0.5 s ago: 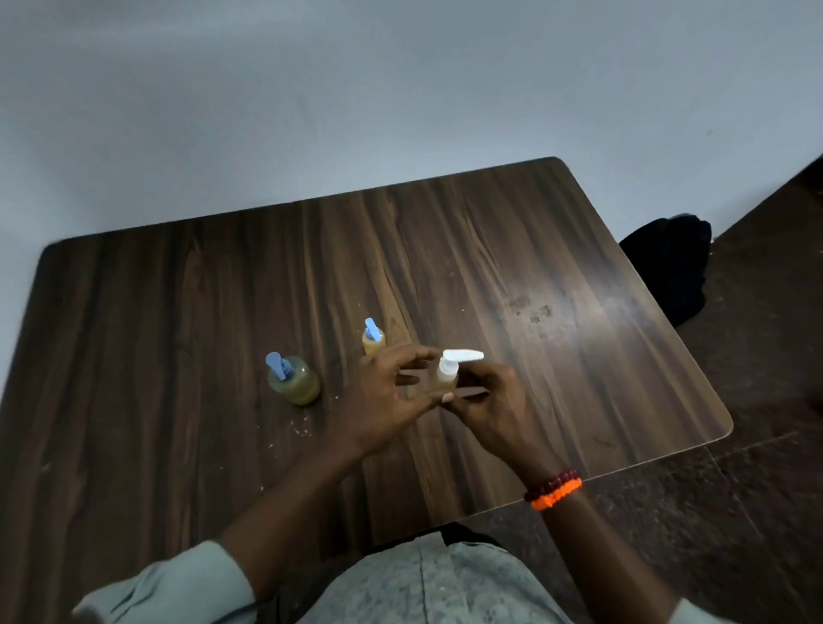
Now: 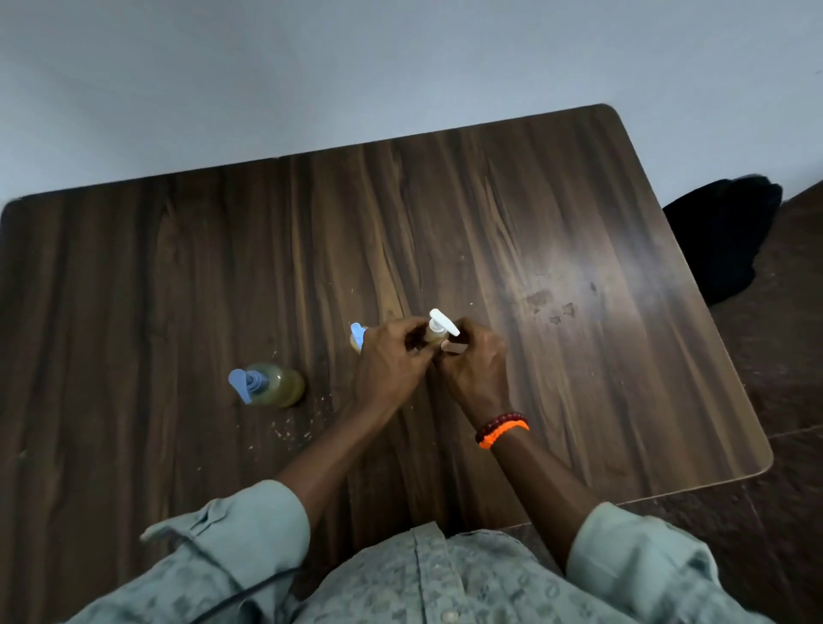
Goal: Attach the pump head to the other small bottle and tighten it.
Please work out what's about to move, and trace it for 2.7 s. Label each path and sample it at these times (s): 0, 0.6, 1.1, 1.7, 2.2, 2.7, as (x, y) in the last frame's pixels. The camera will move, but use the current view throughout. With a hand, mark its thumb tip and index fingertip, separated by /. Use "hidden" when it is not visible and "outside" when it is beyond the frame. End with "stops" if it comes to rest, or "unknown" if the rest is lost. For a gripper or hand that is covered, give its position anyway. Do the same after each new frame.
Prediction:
left hand: (442, 340)/(435, 326) (432, 332)/(435, 325) (415, 360)/(422, 351) (299, 434)/(269, 423) (288, 404)/(252, 370) (285, 394)/(258, 358)
right hand: (445, 343)/(446, 340) (433, 333)/(444, 334) (427, 351)/(443, 337) (349, 434)/(348, 428) (300, 395)/(300, 367) (297, 385)/(297, 358)

